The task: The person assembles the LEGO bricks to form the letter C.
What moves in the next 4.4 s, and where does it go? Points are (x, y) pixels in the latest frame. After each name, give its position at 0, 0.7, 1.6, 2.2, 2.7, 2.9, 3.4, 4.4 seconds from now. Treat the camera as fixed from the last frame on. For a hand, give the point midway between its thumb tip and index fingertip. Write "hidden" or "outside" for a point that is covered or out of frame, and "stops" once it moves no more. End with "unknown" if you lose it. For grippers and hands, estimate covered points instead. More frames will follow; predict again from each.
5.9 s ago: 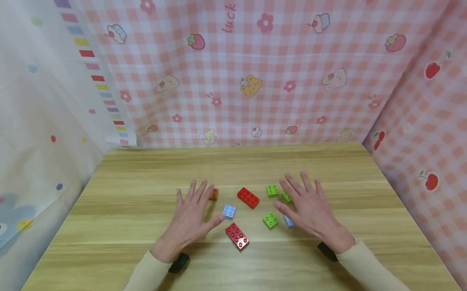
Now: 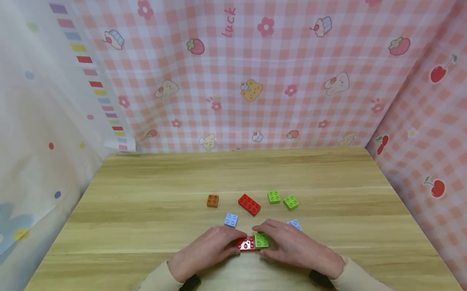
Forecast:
long red brick: (248, 243) (254, 240) stops
square green brick: (261, 240) (269, 237) stops
square light blue brick: (231, 220) (231, 220) (232, 221) (242, 235) (241, 236) (243, 238) stops
left hand: (243, 240) (237, 224) (232, 217) (242, 228) (242, 232) stops

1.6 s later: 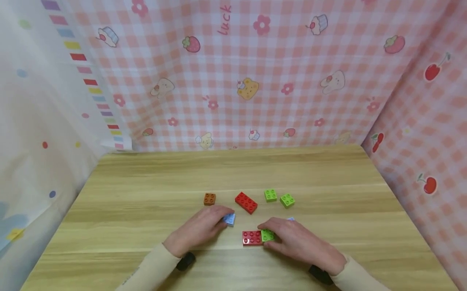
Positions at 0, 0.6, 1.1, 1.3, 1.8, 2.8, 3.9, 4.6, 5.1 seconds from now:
square light blue brick: (229, 219) (239, 233) (237, 235) (239, 236) stops
left hand: (229, 215) (239, 226) (239, 231) (240, 232) (240, 232) (242, 232) (243, 233) (238, 230) (223, 215)

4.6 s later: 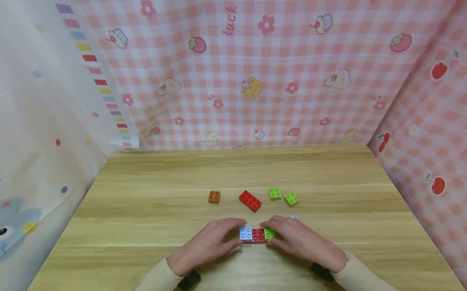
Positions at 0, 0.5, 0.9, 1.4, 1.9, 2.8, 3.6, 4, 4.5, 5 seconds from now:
square orange-brown brick: (215, 196) (215, 196) (215, 196) (215, 196) (216, 198) (217, 202) (240, 218) (244, 226) (246, 230) (246, 232)
left hand: (242, 227) (227, 213) (224, 202) (220, 195) (217, 197) (220, 199) (242, 213) (247, 221) (248, 225) (248, 227)

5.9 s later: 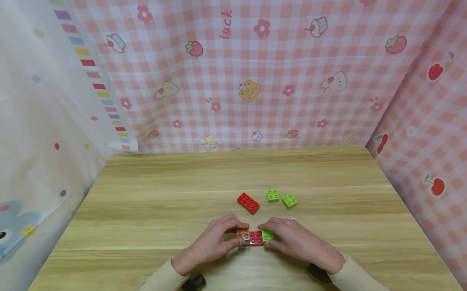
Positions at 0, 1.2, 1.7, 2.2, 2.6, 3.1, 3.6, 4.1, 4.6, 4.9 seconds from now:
square light blue brick: (293, 219) (293, 219) (293, 219) (293, 219) (293, 219) (291, 228) (287, 226) (281, 220) (273, 218) (265, 218)
right hand: (259, 233) (259, 230) (269, 224) (278, 223) (282, 224) (284, 222) (281, 220) (274, 216) (266, 214) (261, 213)

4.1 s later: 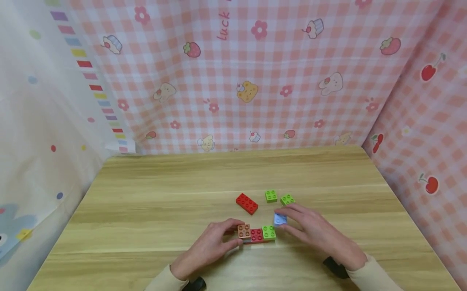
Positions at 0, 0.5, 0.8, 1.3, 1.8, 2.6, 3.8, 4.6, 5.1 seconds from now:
square light blue brick: (280, 219) (272, 217) (266, 217) (253, 223) (247, 226) (244, 228) stops
right hand: (273, 216) (265, 214) (260, 213) (248, 221) (242, 225) (239, 226) (239, 227) (242, 225) (256, 216)

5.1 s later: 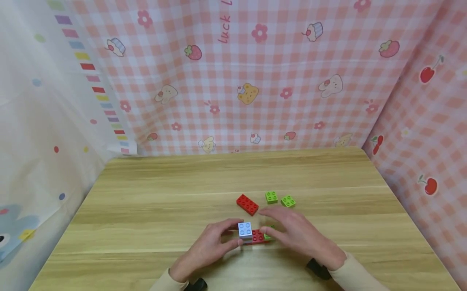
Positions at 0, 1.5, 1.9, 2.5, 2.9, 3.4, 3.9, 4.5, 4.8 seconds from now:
square green brick: (288, 201) (288, 201) (288, 201) (288, 201) (289, 203) (290, 204) (288, 204) (283, 202) (279, 204)
right hand: (256, 217) (267, 195) (269, 194) (277, 198) (281, 202) (284, 202) (282, 202) (277, 201) (274, 202)

